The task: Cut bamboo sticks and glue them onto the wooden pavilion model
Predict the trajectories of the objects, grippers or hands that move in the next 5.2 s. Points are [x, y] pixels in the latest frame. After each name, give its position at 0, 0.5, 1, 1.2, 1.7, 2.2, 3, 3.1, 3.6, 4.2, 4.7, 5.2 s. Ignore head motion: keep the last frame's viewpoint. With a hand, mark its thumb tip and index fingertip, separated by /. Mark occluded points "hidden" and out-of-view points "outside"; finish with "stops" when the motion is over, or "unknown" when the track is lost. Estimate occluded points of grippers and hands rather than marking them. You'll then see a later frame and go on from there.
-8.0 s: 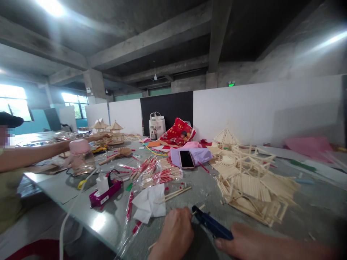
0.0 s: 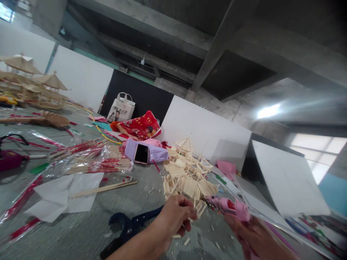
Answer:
pink hot glue gun: [233, 208] hidden hidden hidden [235, 219] stops
short bamboo stick: [195, 204] [195, 195] [203, 196] [207, 193] hidden hidden hidden hidden hidden hidden hidden hidden
left hand: [197, 210]/[193, 208] [195, 198]/[191, 197] [202, 200]/[200, 201] [204, 199]/[203, 203] [201, 198]/[201, 202] [203, 197]/[202, 200] [193, 202]/[195, 206] [192, 203]/[194, 206] [190, 204]/[193, 206] [191, 203]/[194, 207] [190, 198]/[192, 201] [190, 197]/[192, 200]

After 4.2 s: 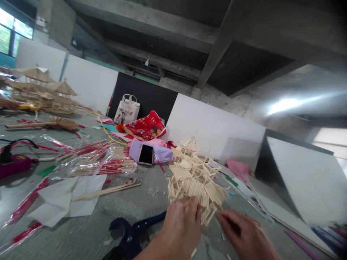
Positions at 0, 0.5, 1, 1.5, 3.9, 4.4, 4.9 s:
left hand: [197, 210]/[200, 215] [195, 204]/[198, 208] stops
right hand: [217, 215]/[220, 226] [212, 208]/[208, 217] [207, 207]/[205, 214] [202, 219]/[203, 236] unknown

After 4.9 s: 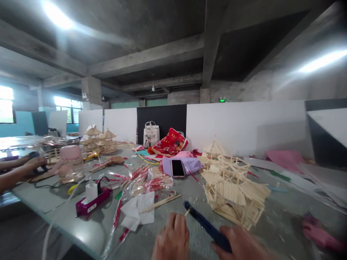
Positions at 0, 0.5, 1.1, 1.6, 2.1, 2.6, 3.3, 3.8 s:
short bamboo stick: hidden [161, 207] [234, 219] [257, 217] [248, 211] hidden hidden hidden
wooden pavilion model: [232, 185] [232, 185] [232, 185] [232, 185] [232, 185] [225, 181] stops

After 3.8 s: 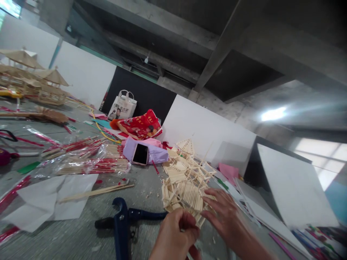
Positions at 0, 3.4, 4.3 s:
left hand: [200, 230]/[194, 226] [188, 183]/[190, 188] [186, 207]/[188, 209]

